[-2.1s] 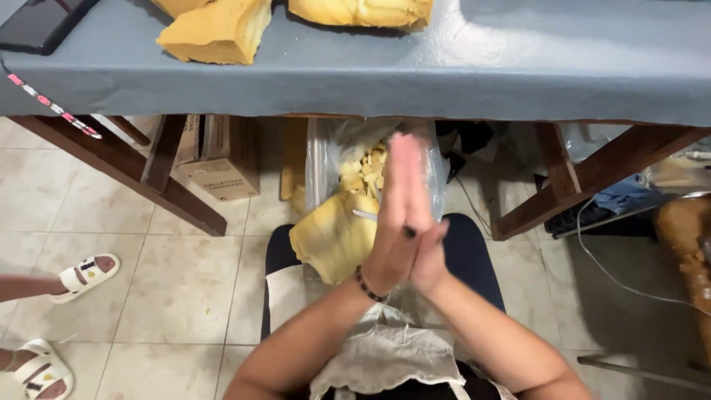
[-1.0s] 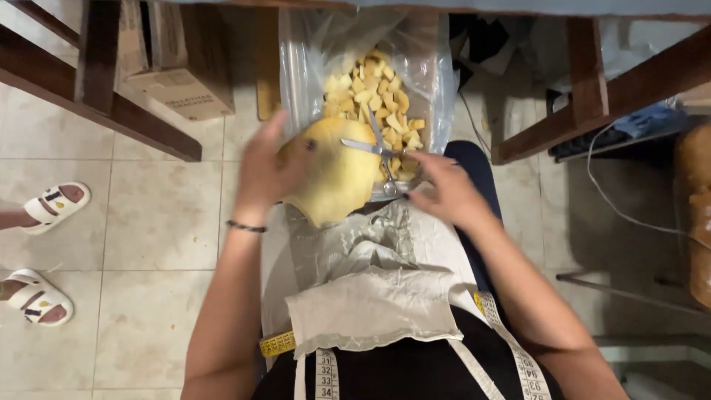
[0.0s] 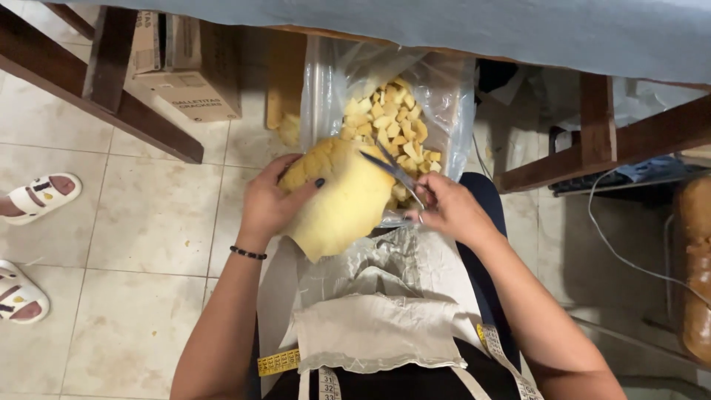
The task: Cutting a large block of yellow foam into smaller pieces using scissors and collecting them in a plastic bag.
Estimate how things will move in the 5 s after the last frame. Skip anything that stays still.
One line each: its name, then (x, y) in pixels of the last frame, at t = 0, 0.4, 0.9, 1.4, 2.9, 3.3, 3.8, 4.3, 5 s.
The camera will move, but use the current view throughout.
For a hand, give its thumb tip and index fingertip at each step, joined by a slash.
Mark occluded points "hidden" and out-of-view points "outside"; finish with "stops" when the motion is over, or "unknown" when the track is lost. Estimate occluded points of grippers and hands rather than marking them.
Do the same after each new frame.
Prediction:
large yellow foam block: (338, 198) (340, 195) (336, 201) (350, 202) (366, 193) (367, 195) (380, 193) (382, 201) (386, 200)
metal scissors: (399, 173) (397, 174) (396, 181) (410, 176) (414, 190) (420, 184) (428, 187) (433, 188) (424, 186)
left hand: (318, 179)/(298, 156) (328, 184)/(315, 160) (361, 179)/(332, 148) (367, 187)/(341, 154) (368, 188)/(363, 153) (375, 199)/(364, 161) (388, 175)/(385, 159) (388, 167)/(383, 169) (373, 123)/(374, 130)
right hand: (411, 218)/(415, 191) (397, 222)/(417, 200) (392, 220)/(411, 210) (387, 218)/(409, 204) (395, 235)/(415, 226) (397, 237)/(419, 215) (404, 227)/(429, 214) (409, 232)/(431, 213) (402, 229)/(423, 217)

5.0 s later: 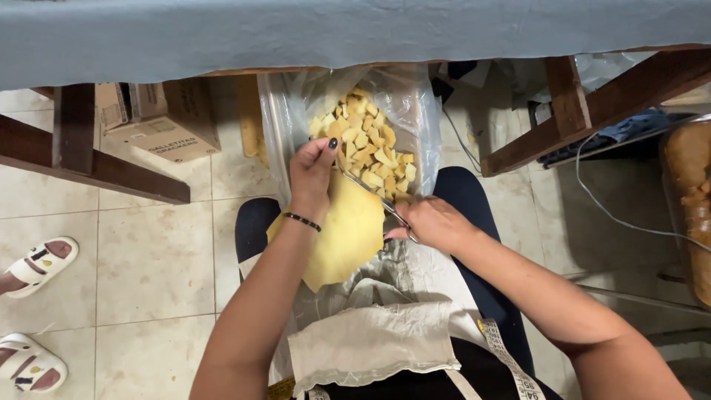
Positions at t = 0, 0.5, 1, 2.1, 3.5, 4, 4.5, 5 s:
large yellow foam block: (333, 231) (333, 231) (333, 231) (309, 233) (301, 218) stops
metal scissors: (386, 203) (399, 202) (381, 190) (414, 195) (380, 212) (381, 206) (387, 217) (376, 212)
small orange-yellow foam strip: (337, 156) (346, 116) (350, 169) hidden hidden hidden hidden hidden
left hand: (338, 141)/(340, 147) (342, 126)/(338, 116) (359, 173)/(341, 162) (319, 211)/(288, 172) (312, 241)/(286, 210) (310, 236)/(286, 208) (302, 242)/(289, 209) (303, 238)/(291, 209)
right hand: (389, 238)/(408, 222) (396, 242)/(417, 227) (377, 224)/(391, 219) (400, 229)/(390, 217) (375, 249)/(389, 236) (377, 239)/(391, 239) (388, 258)/(389, 233) (372, 251)/(387, 239)

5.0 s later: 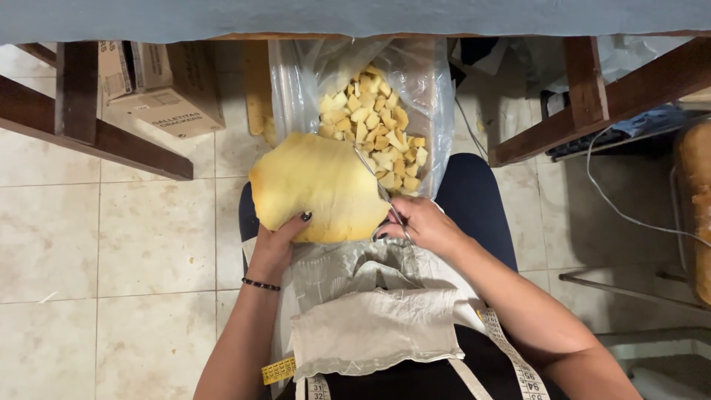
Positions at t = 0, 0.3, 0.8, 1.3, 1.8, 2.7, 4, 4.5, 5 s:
large yellow foam block: (318, 188) (318, 186) (320, 192) (329, 194) (323, 189) (323, 195) (302, 177) (305, 172) (307, 180)
metal scissors: (384, 193) (385, 192) (393, 188) (390, 180) (389, 180) (387, 189) (404, 186) (379, 193) (381, 193)
left hand: (310, 215)/(298, 186) (309, 212)/(296, 182) (312, 212)/(295, 180) (327, 219)/(309, 191) (322, 207)/(302, 182) (315, 219)/(303, 187) (299, 200)/(282, 175) (307, 195)/(293, 173) (314, 208)/(296, 185)
right hand: (378, 233)/(394, 222) (378, 227)/(395, 220) (388, 222)/(404, 222) (388, 226)/(412, 199) (385, 209)/(404, 206) (384, 228)/(404, 222) (394, 222)/(405, 205) (373, 229)/(393, 217) (377, 232)/(398, 216)

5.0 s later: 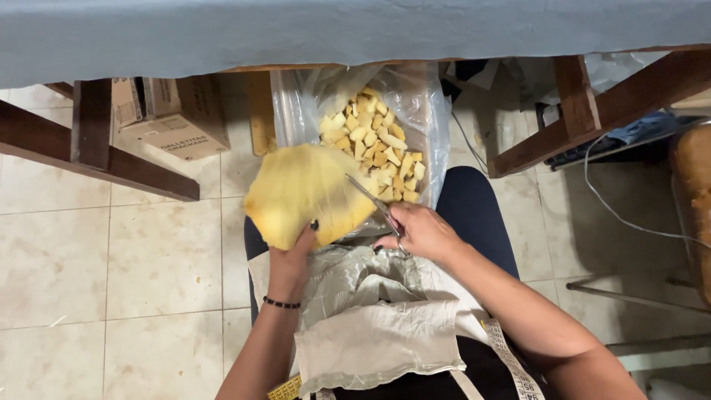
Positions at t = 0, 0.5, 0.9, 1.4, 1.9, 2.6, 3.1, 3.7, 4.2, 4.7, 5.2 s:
large yellow foam block: (309, 197) (373, 216) (390, 237) (371, 254) (378, 239) (376, 244) (376, 248) (377, 255) (381, 255) (379, 254) (384, 261)
metal scissors: (381, 207) (436, 215) (436, 230) (425, 241) (437, 224) (450, 237) (431, 242) (428, 243) (435, 251) (428, 244) (430, 252)
left hand: (316, 223)/(299, 202) (357, 275)/(360, 270) (413, 229)/(421, 223) (362, 180)/(368, 174) (383, 180)/(385, 150) (385, 229)/(386, 205) (384, 240)/(384, 212) (388, 242)/(388, 216) (391, 245)/(393, 216) (384, 243)/(386, 220) (386, 251)/(388, 230)
right hand: (379, 245)/(398, 229) (453, 237)/(467, 210) (459, 272)/(466, 220) (450, 264)/(465, 234) (455, 263)/(473, 237) (460, 288)/(474, 243) (442, 285)/(461, 250) (440, 287)/(457, 246) (454, 294)/(470, 270) (440, 277)/(458, 255) (442, 294)/(453, 250)

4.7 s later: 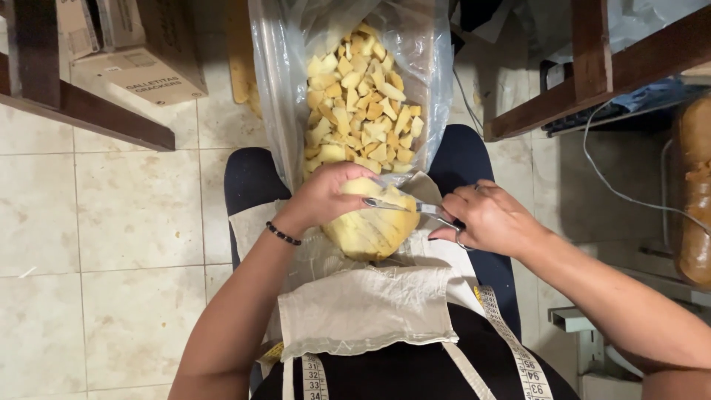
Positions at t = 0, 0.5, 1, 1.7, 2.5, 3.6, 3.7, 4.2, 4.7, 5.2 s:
large yellow foam block: (370, 217) (375, 224) (380, 227) (380, 229) (381, 227) (385, 225) (351, 263) (351, 260) (271, 170) (225, 135)
metal scissors: (422, 208) (423, 217) (428, 223) (428, 221) (430, 222) (447, 236) (437, 238) (436, 204) (449, 259) (337, 274)
left hand: (376, 205)/(379, 181) (378, 214)/(381, 191) (387, 221)/(393, 198) (383, 218)/(390, 199) (389, 222)/(397, 203) (390, 174)/(381, 206) (378, 207)/(370, 237) (348, 311)/(374, 241) (238, 212)/(235, 200) (213, 170)/(221, 147)
right hand: (432, 243)/(453, 221) (433, 260)/(448, 215) (439, 268)/(449, 219) (438, 265)/(448, 216) (436, 258)/(449, 220) (446, 269)/(454, 247) (445, 279)/(454, 255) (433, 230)/(447, 210) (463, 285)/(468, 287) (361, 296)/(353, 288)

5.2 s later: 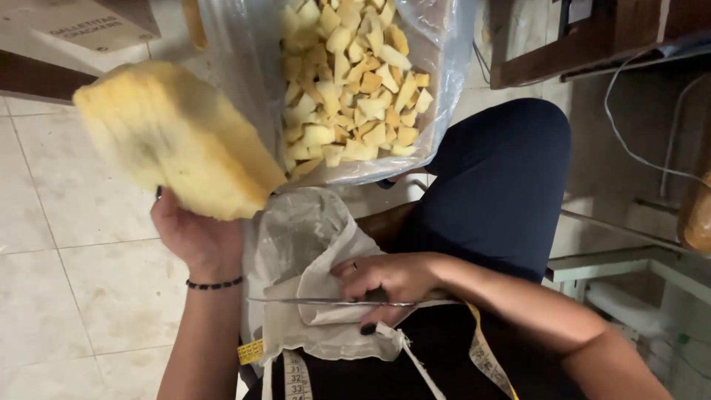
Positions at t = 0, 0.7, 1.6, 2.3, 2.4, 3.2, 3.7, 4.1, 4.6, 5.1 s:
large yellow foam block: (178, 139) (203, 143) (270, 164) (268, 143) (268, 144) (267, 154) (295, 168) (289, 170) (294, 158) (279, 155)
metal scissors: (333, 302) (451, 200) (365, 131) (396, 121) (397, 125) (390, 124) (386, 159) (382, 151) (408, 154) (381, 155)
left hand: (168, 191)/(175, 152) (197, 193)/(183, 163) (279, 203)/(245, 160) (273, 183)/(234, 144) (274, 185)/(239, 147) (268, 195)/(235, 153) (268, 195)/(251, 156) (261, 198)/(245, 157) (263, 189)/(242, 146) (260, 191)/(230, 144)
right hand: (362, 331)/(352, 316) (426, 248)/(427, 236) (361, 186)/(396, 157) (383, 170)/(400, 153) (389, 176)/(406, 139) (383, 173)/(406, 161) (389, 224)/(407, 172) (377, 202)/(401, 184) (404, 221)/(408, 177) (379, 213)/(401, 192)

